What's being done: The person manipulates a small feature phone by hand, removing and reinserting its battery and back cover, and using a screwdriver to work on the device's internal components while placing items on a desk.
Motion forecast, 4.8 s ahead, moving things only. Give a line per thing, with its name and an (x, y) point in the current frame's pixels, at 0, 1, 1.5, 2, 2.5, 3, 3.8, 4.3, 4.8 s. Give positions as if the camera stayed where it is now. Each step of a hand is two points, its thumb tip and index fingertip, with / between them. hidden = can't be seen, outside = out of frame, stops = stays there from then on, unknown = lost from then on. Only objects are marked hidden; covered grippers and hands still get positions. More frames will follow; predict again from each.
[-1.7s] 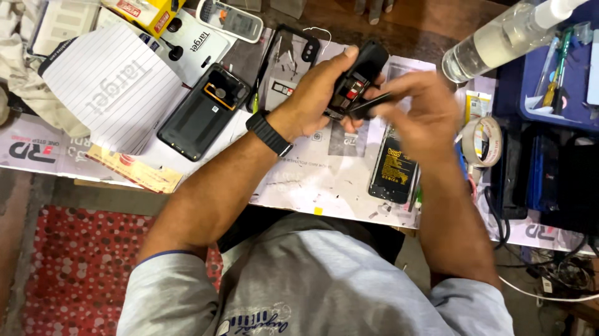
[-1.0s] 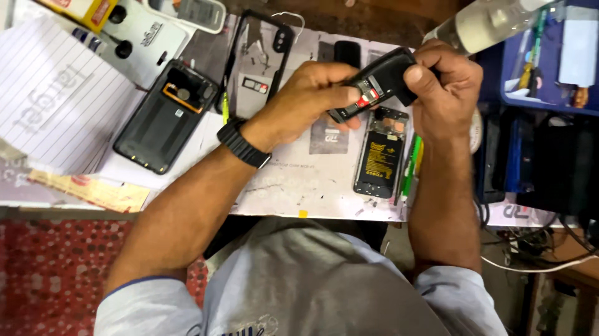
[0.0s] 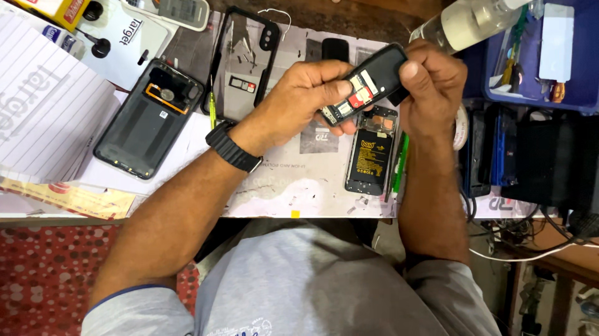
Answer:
black feature phone: (365, 85) (358, 87) (360, 87) (349, 63) (342, 54) (341, 57) stops
small black phone battery: (399, 95) (394, 97) (396, 97) (413, 47) (386, 54) (341, 73) (325, 77) stops
left hand: (348, 86)/(366, 84) (328, 56)/(364, 91) (328, 57)/(367, 92) (332, 50)/(353, 64) (323, 35)/(347, 53) (303, 16)/(355, 53) (300, 22)/(348, 57) (300, 19)/(351, 54) (298, 18)/(353, 55)
right hand: (408, 69)/(399, 73) (404, 72)/(395, 75) (406, 72)/(396, 75) (420, 53)/(417, 31) (403, 52)/(397, 28) (357, 74)/(374, 57) (337, 79)/(345, 63) (342, 71)/(343, 58) (343, 72)/(346, 59)

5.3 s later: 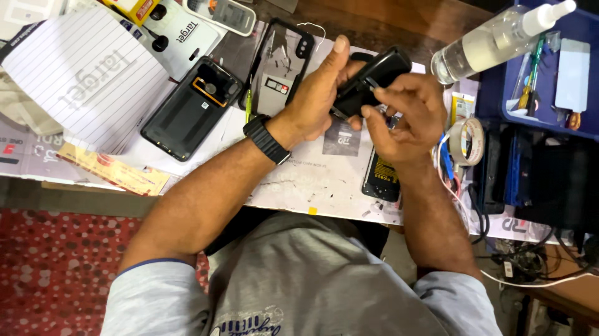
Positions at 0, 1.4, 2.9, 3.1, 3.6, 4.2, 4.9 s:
black feature phone: (371, 82) (377, 96) (401, 116) (399, 114) (389, 108) (378, 107) (376, 106)
small black phone battery: (356, 98) (402, 112) hidden hidden (420, 114) (408, 115) (406, 114)
left hand: (334, 41)/(385, 80) (365, 70)/(385, 99) (376, 132)/(407, 115) (377, 125)/(405, 116) (362, 66)/(405, 108) (355, 62)/(400, 109) (350, 55)/(398, 106)
right hand: (366, 105)/(378, 94) (411, 100)/(410, 93) (446, 106)/(425, 98) (444, 104)/(426, 96) (434, 95)/(421, 92) (415, 94)/(405, 91) (413, 93)/(403, 91)

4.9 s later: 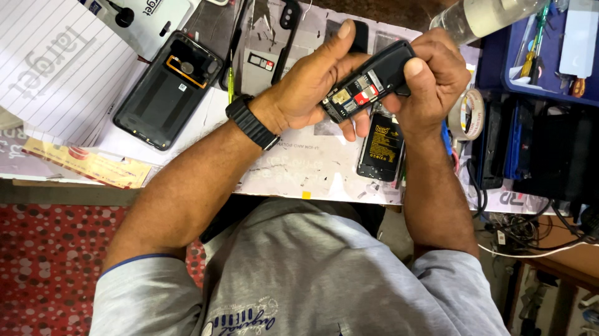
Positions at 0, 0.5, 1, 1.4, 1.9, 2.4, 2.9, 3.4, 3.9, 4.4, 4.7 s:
black feature phone: (369, 81) (369, 81) (371, 79) (371, 80) (372, 75) (370, 76) (369, 77) (370, 77) (371, 75) (366, 74) (341, 21)
left hand: (338, 21)/(394, 81) (345, 25)/(395, 79) (371, 88)/(385, 86) (361, 98)/(386, 84) (365, 75)/(384, 75) (363, 79)/(384, 77) (358, 85)/(381, 79) (358, 84)/(379, 80) (360, 79)/(370, 83) (355, 81)/(376, 74) outside/(354, 24)
right hand: (411, 65)/(399, 62) (412, 62)/(402, 63) (408, 62)/(402, 64) (409, 63)/(403, 64) (409, 54)/(404, 60) (406, 57)/(402, 61) (406, 59)/(401, 63) (404, 59)/(402, 62) (389, 75)/(393, 54) (393, 77)/(394, 55) (383, 82)/(384, 81)

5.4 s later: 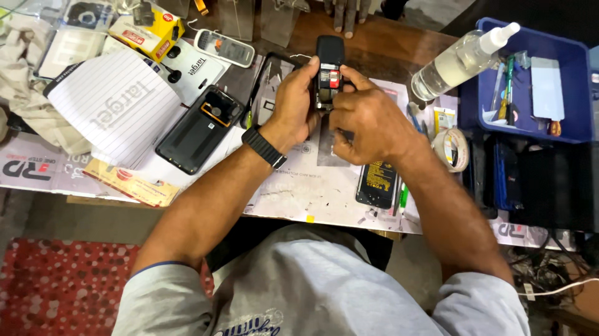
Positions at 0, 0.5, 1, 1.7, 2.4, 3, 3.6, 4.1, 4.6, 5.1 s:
small black phone battery: (346, 135) (358, 117) (360, 112) (358, 115) (387, 114) (413, 114) (421, 114) (406, 118) (401, 115) (407, 115)
left hand: (312, 59)/(334, 69) (325, 61)/(337, 56) (328, 61)/(339, 54) (327, 57)/(341, 50) (321, 53)/(341, 64) (294, 42)/(341, 60) (295, 44)/(344, 64) (297, 47)/(346, 65) (298, 46)/(349, 65) (292, 43)/(347, 65)
right hand: (340, 136)/(340, 131) (347, 119)/(349, 115) (349, 115)/(352, 111) (348, 117)/(354, 113) (339, 130)/(344, 123) (429, 108)/(409, 111) (449, 97)/(424, 110) (433, 101)/(407, 112) (429, 98)/(404, 109) (437, 98)/(410, 111)

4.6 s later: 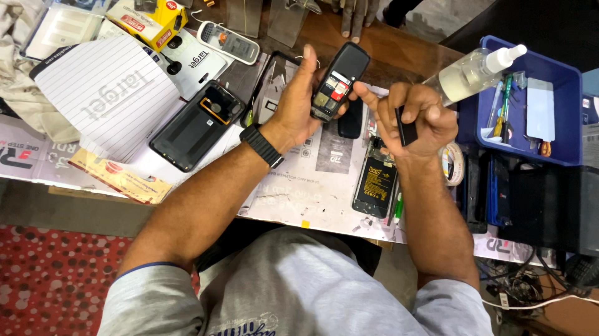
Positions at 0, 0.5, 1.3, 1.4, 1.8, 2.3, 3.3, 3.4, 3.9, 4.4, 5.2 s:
black feature phone: (339, 81) (337, 82) (338, 82) (338, 82) (342, 81) (338, 91) (339, 94) (339, 93) stops
small black phone battery: (406, 126) (413, 127) (417, 124) (417, 124) (364, 130) hidden hidden hidden hidden (389, 125) (365, 111)
left hand: (304, 50)/(353, 73) (298, 46)/(352, 72) (299, 47)/(352, 74) (299, 47)/(351, 75) (307, 50)/(350, 82) (340, 90)/(345, 85) (344, 87)/(343, 91) (346, 86)/(344, 91) (345, 87)/(346, 90) (344, 89)/(346, 87) (348, 93)/(349, 84)
right hand: (435, 112)/(409, 120) (444, 112)/(415, 123) (448, 107)/(421, 118) (448, 107)/(422, 119) (366, 150)/(363, 146) (332, 160)/(350, 147) (324, 170)/(344, 147) (325, 170)/(345, 147) (331, 162)/(353, 148) (364, 119)/(387, 120) (368, 93)/(371, 95)

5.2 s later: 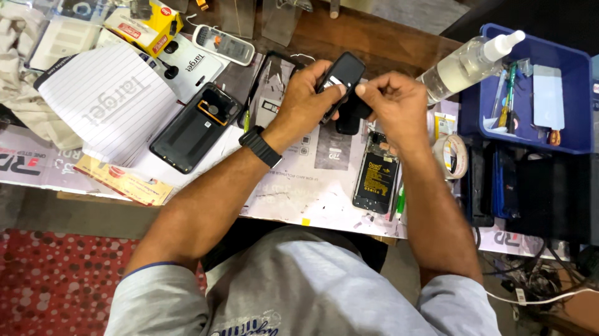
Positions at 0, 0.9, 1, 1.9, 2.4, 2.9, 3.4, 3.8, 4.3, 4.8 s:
black feature phone: (339, 86) (331, 111) (335, 113) (335, 84) (338, 84) (335, 82) (337, 86) (341, 94) (340, 96) (331, 84)
small black phone battery: (362, 105) (373, 113) stops
yellow-handled screwdriver: hidden (421, 168) (421, 168) (375, 103) (377, 96) (378, 98) (385, 97) (386, 107) (391, 102) (385, 93)
left hand: (343, 87)/(344, 78) (336, 86)/(343, 99) (343, 90)/(349, 98) (340, 88)/(342, 83) (342, 88)/(345, 83) (340, 86)/(342, 81) (340, 90)/(346, 82) (346, 99)/(351, 88) (343, 97)/(351, 86) (334, 85)/(338, 80)
right hand: (364, 86)/(367, 88) (432, 173)/(433, 163) (422, 178)/(426, 168) (387, 112)/(389, 101) (384, 106)/(391, 94) (385, 104)/(394, 95) (387, 101)/(397, 93) (390, 105)/(396, 95) (394, 103)/(400, 98) (392, 94)/(402, 95)

